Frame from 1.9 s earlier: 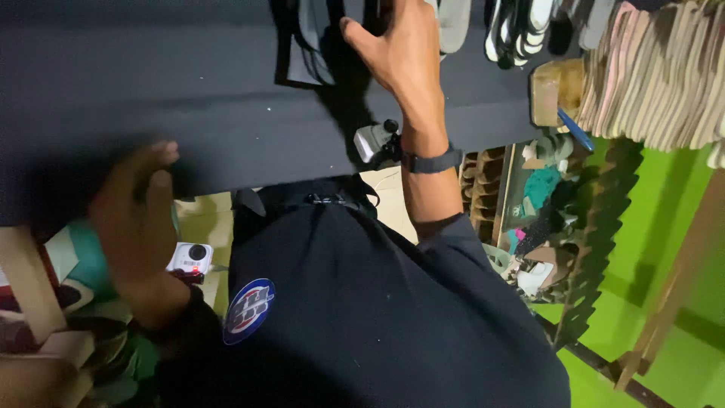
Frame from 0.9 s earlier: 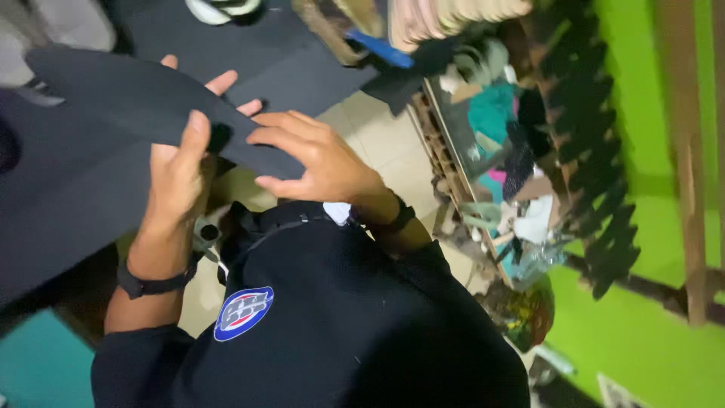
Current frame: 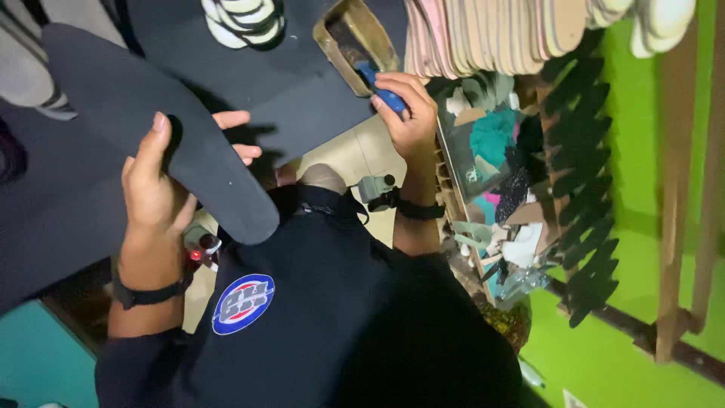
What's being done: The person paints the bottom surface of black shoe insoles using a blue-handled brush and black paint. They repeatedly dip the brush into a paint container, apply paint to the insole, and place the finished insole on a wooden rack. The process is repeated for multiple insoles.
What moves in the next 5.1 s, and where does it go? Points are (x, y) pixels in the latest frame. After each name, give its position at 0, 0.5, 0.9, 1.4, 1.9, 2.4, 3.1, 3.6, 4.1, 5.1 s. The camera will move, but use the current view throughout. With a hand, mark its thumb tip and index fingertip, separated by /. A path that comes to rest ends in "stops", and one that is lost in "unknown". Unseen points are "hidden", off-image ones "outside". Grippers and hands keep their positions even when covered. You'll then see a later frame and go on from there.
black shoe insole: (161, 122) (178, 145) (213, 126) (230, 127) (246, 129) (245, 134) (275, 138) (279, 141) (268, 132) (266, 130)
blue-handled brush: (382, 91) (372, 90) (371, 78) (381, 82) (312, 185) (289, 189) (322, 159) (363, 108) (352, 127) (329, 160)
left hand: (153, 113)/(227, 126) (85, 163)/(217, 126) (88, 123)/(241, 108) (155, 129)/(251, 90) (181, 118)/(270, 99) (179, 111)/(272, 104) (233, 120)/(291, 111) (236, 128)/(296, 116) (215, 122)/(287, 117) (210, 118)/(287, 102)
right hand: (375, 100)/(380, 83) (377, 91)/(378, 84) (381, 80)/(381, 71) (423, 86)/(415, 73) (343, 199)/(327, 177) (293, 225)/(304, 209) (324, 216)/(333, 189) (394, 140)/(387, 107) (393, 154)/(383, 125) (329, 208)/(335, 184)

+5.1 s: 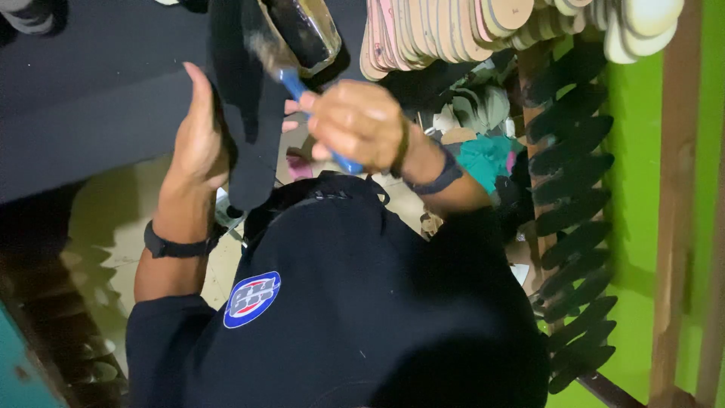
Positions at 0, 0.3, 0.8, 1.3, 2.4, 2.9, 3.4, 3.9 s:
black shoe insole: (247, 85) (256, 88) (243, 83) (249, 81) (245, 80) (238, 79) (250, 74) (249, 69)
blue-handled brush: (304, 99) (336, 78) (301, 139) (311, 98) (307, 151) (276, 153) (323, 65) (316, 144)
left hand: (185, 65)/(269, 59) (205, 75)/(280, 79) (170, 64)/(253, 43) (191, 55)/(268, 61) (184, 52)/(255, 44) (179, 59)/(246, 48) (191, 64)/(272, 57) (196, 59)/(268, 52)
right hand: (308, 154)/(311, 125) (361, 96)/(353, 67) (310, 184)/(313, 158) (315, 149)/(321, 119) (326, 158)/(316, 144) (288, 200)/(291, 173) (358, 81)/(347, 58) (339, 170)/(329, 150)

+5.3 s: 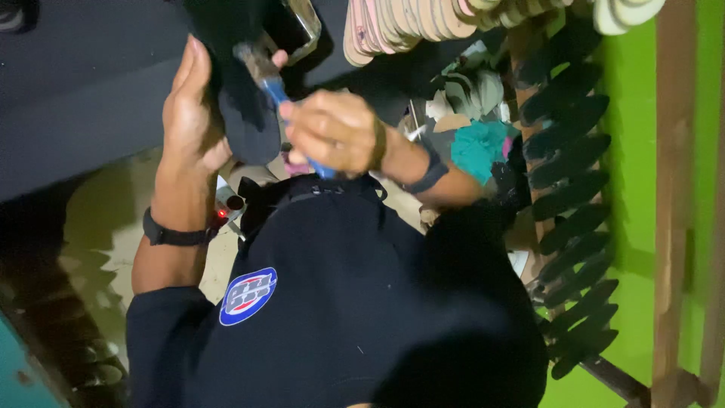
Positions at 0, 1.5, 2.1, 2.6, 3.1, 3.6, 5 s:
black shoe insole: (238, 51) (248, 51) (248, 46) (246, 48) (230, 49) (201, 78) (160, 85)
blue-handled brush: (284, 110) (293, 93) (306, 74) (312, 135) (286, 146) (306, 118) (286, 141)
left hand: (191, 42)/(225, 21) (190, 33)/(266, 12) (158, 28)/outside (149, 43)/(246, 2) (148, 36)/outside (151, 91)/(180, 33) (108, 107)/(134, 57)
right hand: (287, 159)/(294, 130) (313, 142)/(315, 116) (335, 107)/(328, 68) (334, 147)/(326, 126) (303, 193)/(307, 164) (339, 146)/(334, 116) (314, 171)/(310, 144)

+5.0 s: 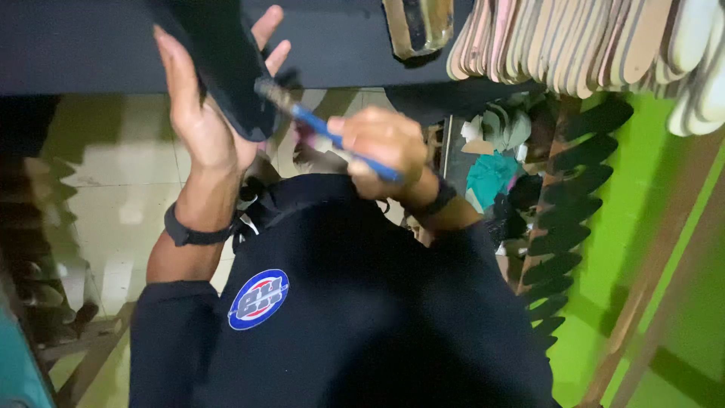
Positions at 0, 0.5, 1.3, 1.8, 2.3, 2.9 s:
black shoe insole: (215, 43) (301, 58) (319, 70) (339, 67) (322, 67) (330, 48)
blue-handled brush: (328, 130) (370, 128) (366, 147) (419, 84) (502, 60) (432, 25)
left hand: (159, 53)/(196, 7) (270, 74)/(300, 48) (287, 86)/(313, 70) (309, 84)/(339, 71) (290, 77)/(321, 59) (301, 54)/(326, 46)
right hand: (349, 167)/(351, 139) (399, 133)/(387, 117) (366, 186)/(373, 160) (413, 119)/(427, 99) (510, 65)/(503, 58) (430, 40)/(445, 22)

